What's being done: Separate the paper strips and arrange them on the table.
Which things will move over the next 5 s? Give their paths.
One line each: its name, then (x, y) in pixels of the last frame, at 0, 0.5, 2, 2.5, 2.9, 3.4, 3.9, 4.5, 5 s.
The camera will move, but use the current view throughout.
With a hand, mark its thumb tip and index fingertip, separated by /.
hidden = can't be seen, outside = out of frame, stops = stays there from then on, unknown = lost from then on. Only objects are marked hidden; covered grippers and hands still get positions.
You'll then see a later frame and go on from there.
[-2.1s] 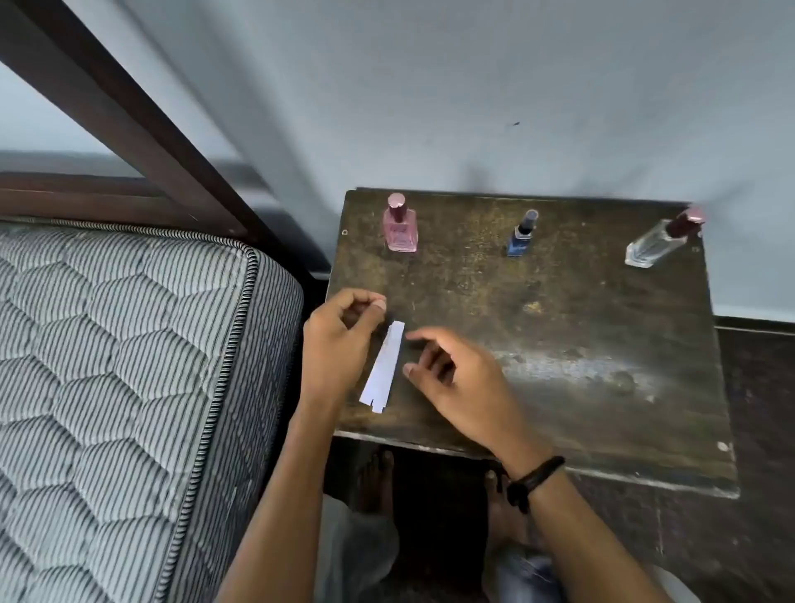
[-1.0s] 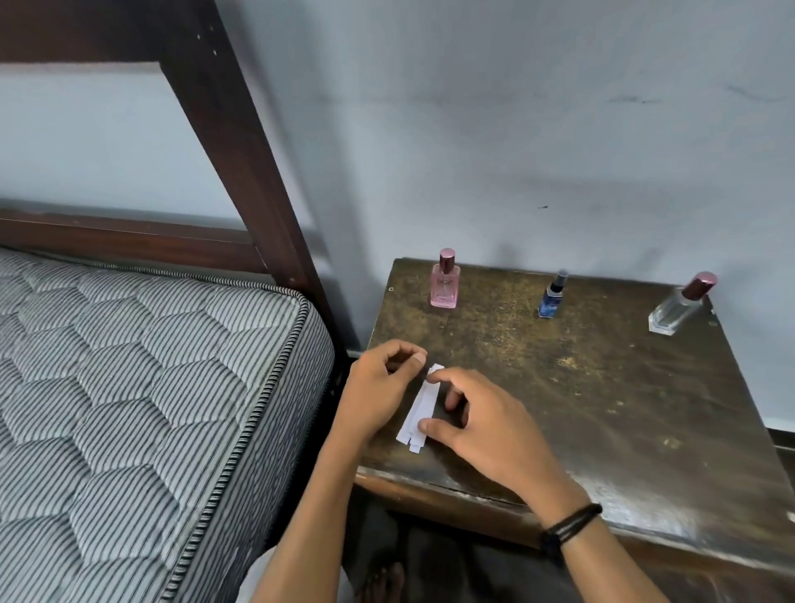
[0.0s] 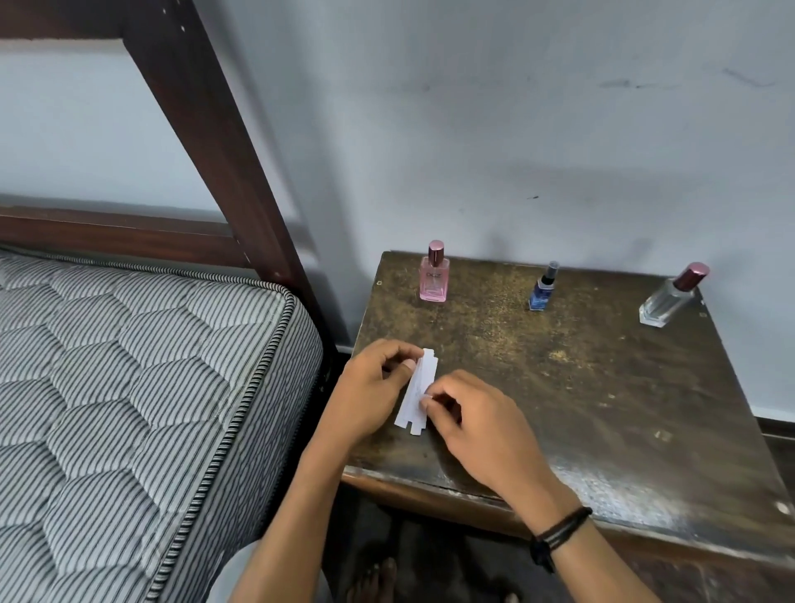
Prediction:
white paper strip: (422, 390) (435, 386) (467, 386) (468, 390) stops
left hand: (409, 361)/(424, 354) (417, 376)/(427, 357) (453, 389)/(457, 364) (457, 389)/(467, 364) (459, 393)/(466, 364) stops
right hand: (423, 399)/(424, 404) (434, 401)/(445, 402) (460, 409)/(459, 407) (460, 416)/(458, 411) (465, 426)/(460, 426) (476, 407)/(475, 416) (470, 416)/(461, 418) stops

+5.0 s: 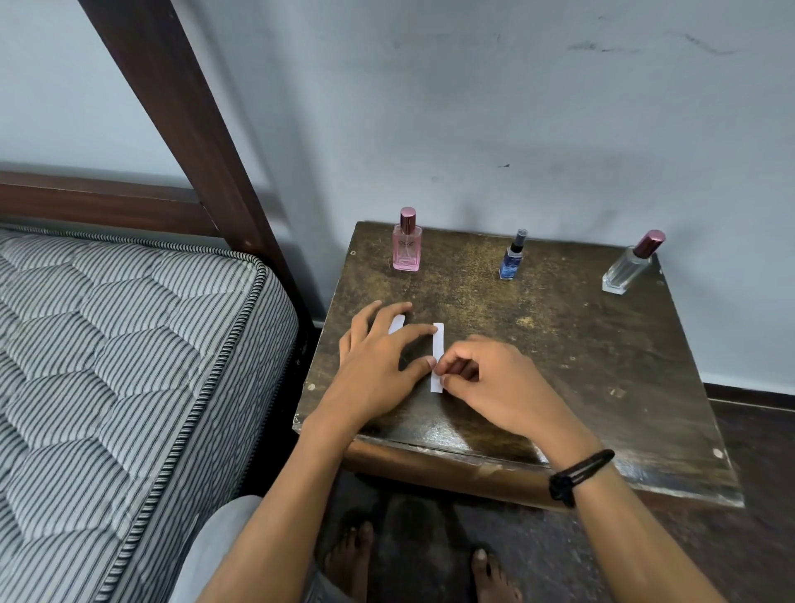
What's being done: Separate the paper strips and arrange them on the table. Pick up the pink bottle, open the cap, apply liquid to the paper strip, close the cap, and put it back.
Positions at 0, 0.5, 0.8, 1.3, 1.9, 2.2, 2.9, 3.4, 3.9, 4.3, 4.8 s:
left hand: (433, 357)/(436, 325) (432, 358)/(434, 325) (432, 358)/(433, 326) (433, 358)/(434, 327) (433, 358)/(433, 326) (433, 357)/(433, 326) (424, 345)/(427, 316) (413, 280)/(390, 238) (427, 256)/(403, 214) (432, 256)/(414, 235) (435, 259)/(417, 239)
right hand: (443, 378)/(435, 378) (441, 381)/(437, 380) (440, 383)/(437, 380) (440, 384)/(437, 381) (440, 384)/(435, 380) (439, 383)/(436, 380) (450, 370)/(442, 371) (451, 365)/(444, 367) (463, 363)/(456, 365) stops

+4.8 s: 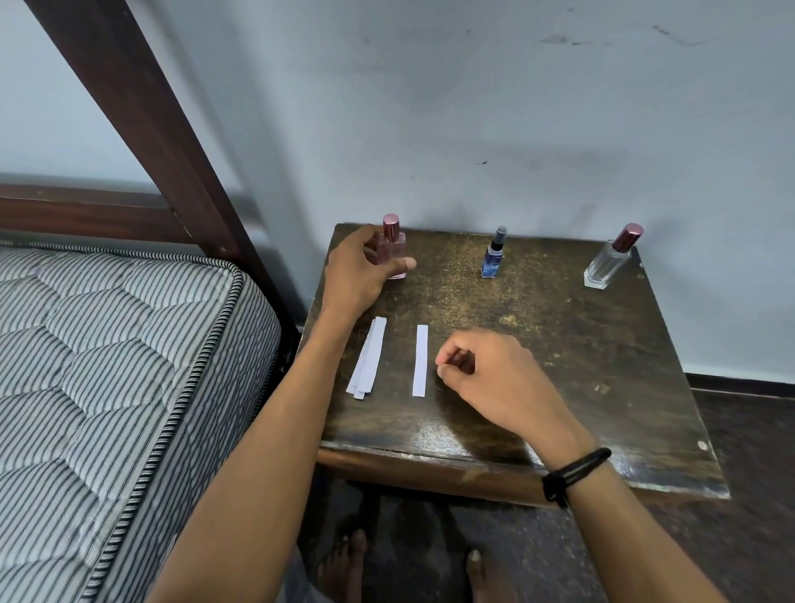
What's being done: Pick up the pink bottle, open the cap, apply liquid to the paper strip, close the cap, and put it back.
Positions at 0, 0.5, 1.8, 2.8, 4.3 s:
pink glass perfume bottle: (393, 255) (413, 260) (450, 338) (478, 321) (445, 367)
metallic pink bottle cap: (391, 226) (392, 218) (419, 288) (379, 299) (387, 317)
left hand: (415, 259)/(396, 240) (429, 249)/(414, 242) (414, 286)/(417, 275) (416, 289)/(399, 312) (418, 334)/(422, 325)
right hand: (442, 368)/(440, 370) (458, 314)/(466, 297) (437, 336)/(437, 312) (452, 323)/(468, 293) (430, 373)/(420, 331)

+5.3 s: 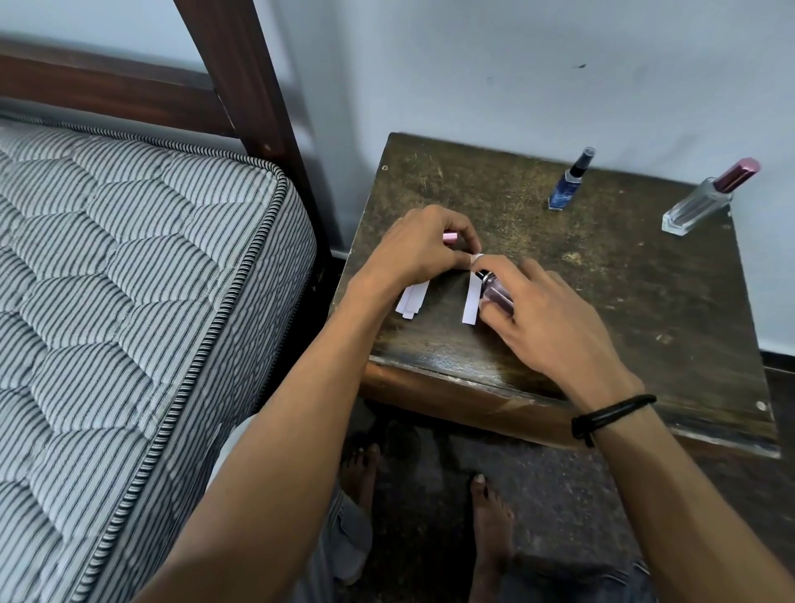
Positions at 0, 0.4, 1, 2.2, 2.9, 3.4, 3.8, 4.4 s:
pink glass perfume bottle: (502, 296) (502, 300) (503, 312) (519, 273) (524, 272) (528, 269) (532, 265) (536, 268)
metallic pink bottle cap: (450, 236) (451, 237) (450, 237) (491, 211) (493, 222) (497, 229) (502, 235) (509, 240)
left hand: (470, 260)/(478, 252) (473, 261)/(479, 252) (474, 262)/(479, 253) (489, 194)/(506, 184) (492, 211)/(502, 198) (496, 217)/(505, 208) (501, 226)/(511, 217) (508, 234)/(514, 220)
right hand: (483, 302)/(476, 264) (484, 310)/(470, 270) (482, 319)/(470, 289) (490, 267)/(509, 235) (501, 261)/(522, 243) (505, 258)/(522, 243) stops

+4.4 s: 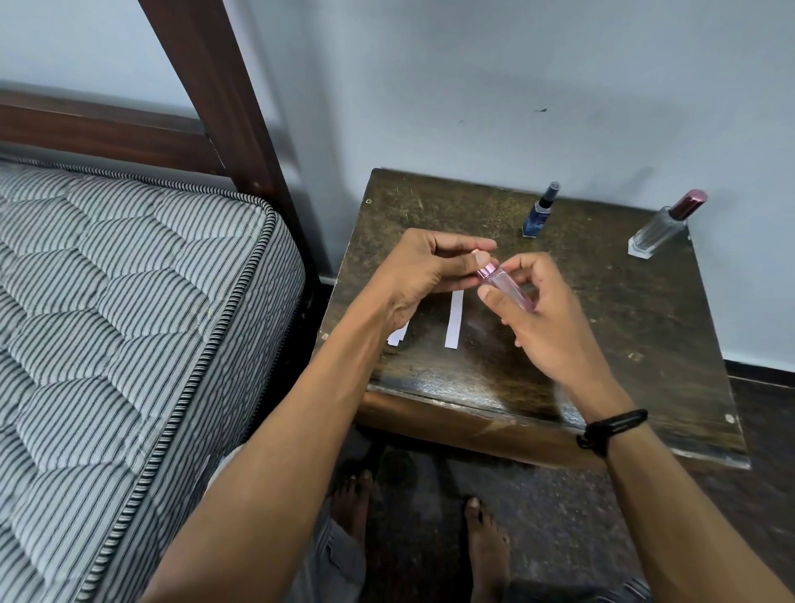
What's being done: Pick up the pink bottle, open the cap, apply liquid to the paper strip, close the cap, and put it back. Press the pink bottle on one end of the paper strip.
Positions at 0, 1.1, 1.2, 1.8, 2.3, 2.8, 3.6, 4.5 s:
pink glass perfume bottle: (512, 293) (510, 286) (506, 285) (490, 273) (499, 277) (514, 278) stops
metallic pink bottle cap: (486, 267) (503, 242) (501, 245) (505, 244) (516, 252) (531, 251) stops
left hand: (483, 262)/(489, 250) (501, 297)/(509, 270) (498, 293)/(506, 269) (484, 280)/(490, 252) (497, 285)/(503, 255) (462, 270)/(474, 245) (463, 280)/(462, 269) (451, 271)/(464, 268)
right hand: (484, 288)/(500, 270) (505, 271)/(513, 258) (503, 273)/(508, 261) (503, 276)/(504, 256) (499, 280)/(506, 263) (520, 283)/(523, 268) (486, 344)/(498, 345) (456, 332)/(465, 325)

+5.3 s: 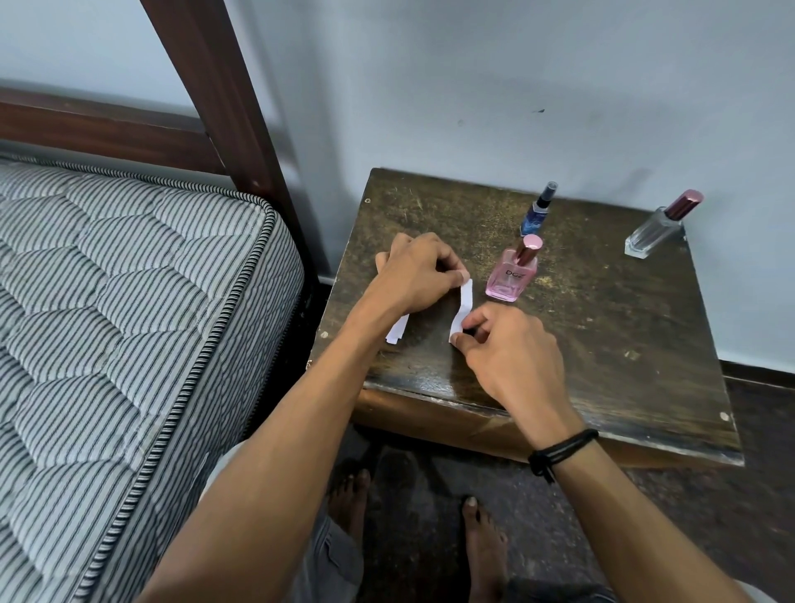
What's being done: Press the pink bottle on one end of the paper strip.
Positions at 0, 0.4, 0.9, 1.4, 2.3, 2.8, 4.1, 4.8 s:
white paper strip: (465, 310) (460, 299) (461, 291) (444, 277) (425, 227) (417, 230) stops
left hand: (467, 272)/(462, 282) (460, 263)/(458, 271) (457, 253)/(454, 260) (438, 237)/(437, 243) (422, 198)/(421, 205) (418, 200)/(416, 205) (412, 201)/(415, 200) (393, 236)/(402, 226)
right hand: (455, 330)/(463, 324) (448, 330)/(471, 331) (457, 325)/(463, 330) (449, 311)/(445, 313) (427, 249)/(421, 261) (418, 247)/(415, 265) (419, 250)/(418, 262) (476, 314)/(482, 324)

